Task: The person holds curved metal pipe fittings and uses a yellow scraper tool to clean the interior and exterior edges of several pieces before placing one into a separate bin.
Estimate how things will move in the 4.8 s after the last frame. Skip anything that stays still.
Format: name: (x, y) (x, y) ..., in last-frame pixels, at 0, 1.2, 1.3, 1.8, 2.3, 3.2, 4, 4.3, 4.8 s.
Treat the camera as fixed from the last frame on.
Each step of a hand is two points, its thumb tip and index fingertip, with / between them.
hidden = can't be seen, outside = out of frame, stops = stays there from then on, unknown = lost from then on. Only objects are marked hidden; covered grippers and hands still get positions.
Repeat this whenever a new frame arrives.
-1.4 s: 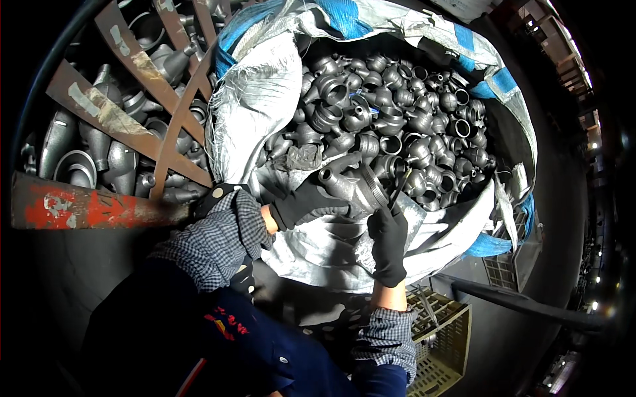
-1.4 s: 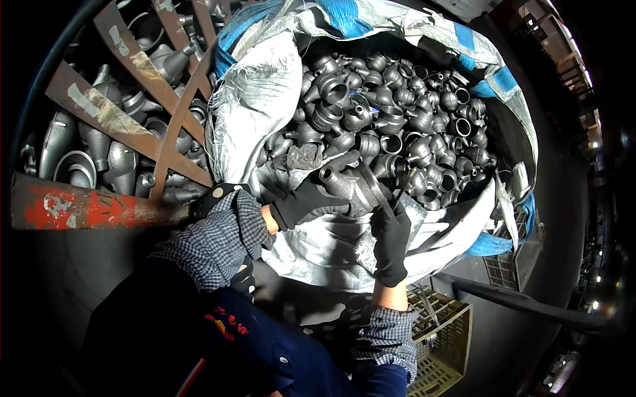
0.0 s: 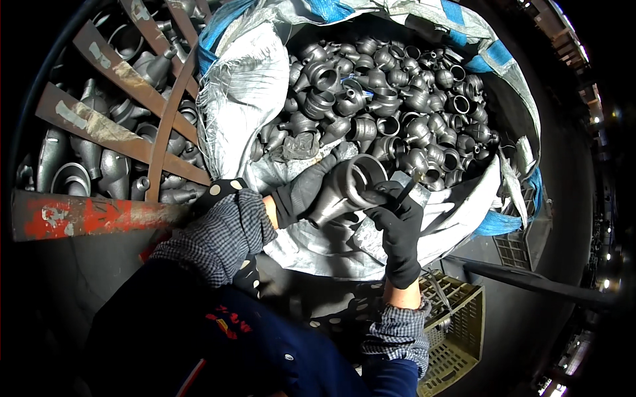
gray cast metal pipe fitting: (348, 189) (337, 160) (334, 164) stops
thin yellow-tipped scraper: (405, 193) (390, 166) (383, 167) (356, 175) (357, 173) (363, 174) (356, 175) (362, 178) (362, 179)
left hand: (342, 153)/(366, 168) (312, 135)/(339, 134) (309, 140)/(337, 143) (300, 142)/(336, 148) (297, 140)/(341, 148) (299, 142)/(340, 150) (299, 144)/(339, 152) (302, 145)/(342, 156) unknown
right hand: (374, 208)/(375, 187) (387, 190)/(388, 169) (380, 196)/(384, 174) (361, 203)/(364, 174) (364, 200)/(366, 173) (368, 205)/(370, 179) (363, 206)/(365, 179) (370, 206)/(372, 180) (375, 204)/(372, 178)

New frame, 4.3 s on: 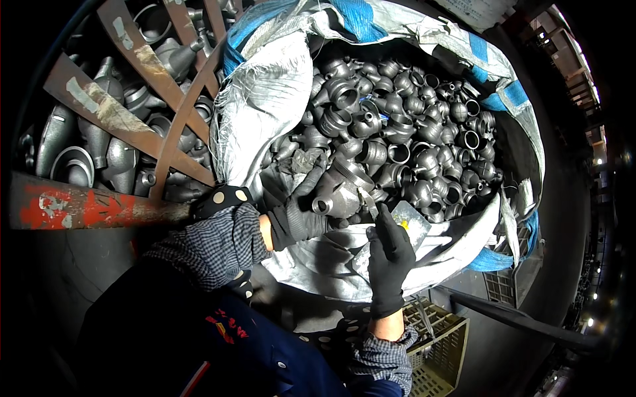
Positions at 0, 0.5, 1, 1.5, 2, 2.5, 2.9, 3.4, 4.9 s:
gray cast metal pipe fitting: (343, 189) (342, 189) (342, 189) (346, 193) (345, 195) (345, 195) (345, 193) (345, 193) (355, 181)
thin yellow-tipped scraper: (372, 206) (372, 208) (373, 211) (375, 213) (372, 216) (389, 210) (373, 211) (386, 206) (402, 197)
right hand: (375, 234)/(382, 210) (381, 234)/(383, 209) (380, 235)/(384, 212) (383, 233)/(388, 213) (379, 236)/(383, 215) (394, 237)/(398, 215) (381, 239)/(381, 215) (388, 235)/(393, 212) (392, 240)/(401, 212)

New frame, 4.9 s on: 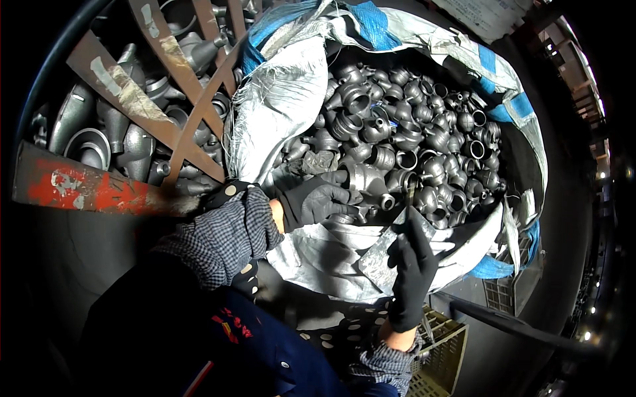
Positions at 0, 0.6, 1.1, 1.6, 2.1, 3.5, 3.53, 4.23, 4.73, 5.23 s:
gray cast metal pipe fitting: (366, 183) (367, 180) (368, 181) (368, 183) (365, 189) (354, 219) (356, 220) (362, 205) (367, 219) (366, 227)
thin yellow-tipped scraper: (410, 198) (372, 207) (371, 208) (369, 208) (401, 207) (401, 215) (402, 216) (411, 235) (423, 240) (444, 240)
left hand: (351, 196)/(362, 180) (354, 204)/(366, 190) (355, 214)/(367, 194) (347, 211)/(360, 195) (359, 204)/(370, 192) (368, 201)/(355, 207) (369, 204)/(356, 209) (366, 231)/(375, 191) (356, 239)/(381, 210) (358, 200)/(360, 193)
right hand: (400, 240)/(409, 213) (375, 240)/(378, 211) (380, 245)/(378, 212) (376, 247)/(376, 214) (396, 235)/(396, 216) (384, 234)/(385, 218) (385, 234)/(386, 217) (380, 240)/(388, 220) (385, 239)/(395, 221) (402, 241)/(404, 229)

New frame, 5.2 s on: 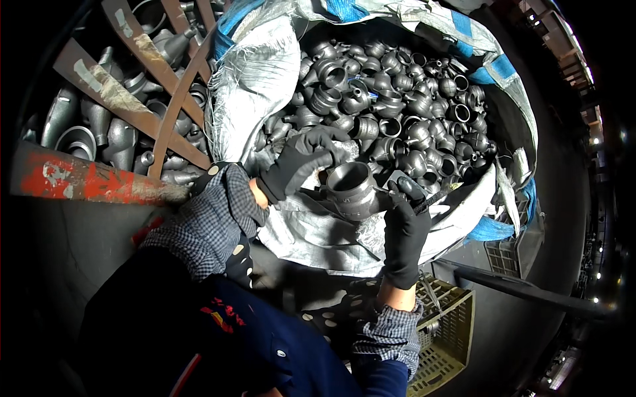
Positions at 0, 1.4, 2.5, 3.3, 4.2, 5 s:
thin yellow-tipped scraper: (435, 198) hidden (406, 191) (396, 174) (403, 171) (368, 173)
gray cast metal pipe fitting: hidden hidden (345, 177) (352, 184) (353, 155) (351, 147)
right hand: (393, 204)/(393, 189) (365, 217)/(367, 191) (396, 204)/(386, 192) (388, 192)/(378, 181) (378, 178)/(382, 166) (339, 179)/(359, 159)

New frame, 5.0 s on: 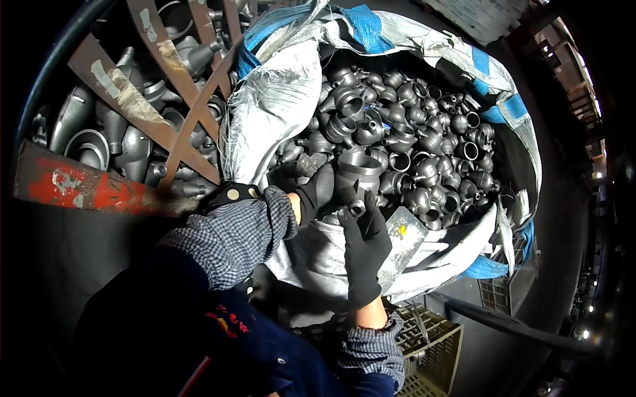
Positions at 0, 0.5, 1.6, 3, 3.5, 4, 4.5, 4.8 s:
thin yellow-tipped scraper: (373, 210) (386, 214) (387, 212) (371, 205) (370, 207) (369, 211) (371, 208) (375, 205)
gray cast metal pipe fitting: (357, 181) (357, 177) (360, 188) (347, 194) stops
left hand: (336, 154)/(353, 159) (347, 152)/(359, 149) (347, 159)/(357, 153) (346, 170)/(355, 156) (348, 173)/(356, 159) (351, 176)/(360, 168) stops
right hand: (343, 215)/(365, 195) (346, 225)/(360, 205) (367, 220)/(359, 216) (381, 234)/(382, 210) (379, 232)/(381, 212) (380, 231)/(380, 220) (392, 224)/(386, 217) (393, 225)/(388, 214)

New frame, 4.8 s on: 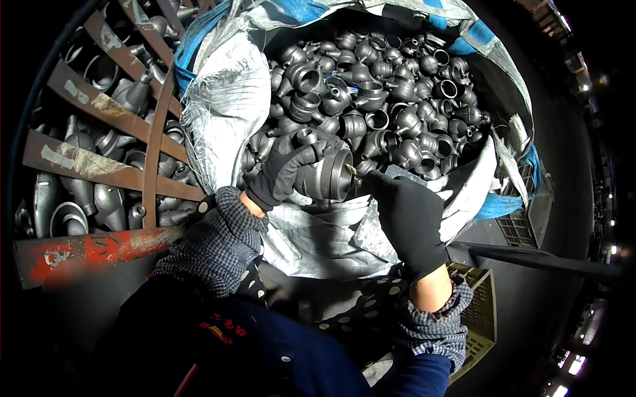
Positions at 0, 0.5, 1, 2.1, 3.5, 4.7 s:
gray cast metal pipe fitting: (324, 173) (322, 170) (322, 172) (321, 175) (327, 182) (327, 185)
left hand: (319, 152)/(329, 140) (315, 147)/(322, 133) (316, 147)/(324, 135) (315, 150)/(324, 138) (325, 165)/(332, 150) (330, 170)/(333, 150)
right hand: (381, 190)/(373, 180) (377, 204)/(363, 175) (371, 201)/(359, 179) (363, 194)/(362, 186) (346, 180)/(353, 181) (345, 179)/(346, 181)

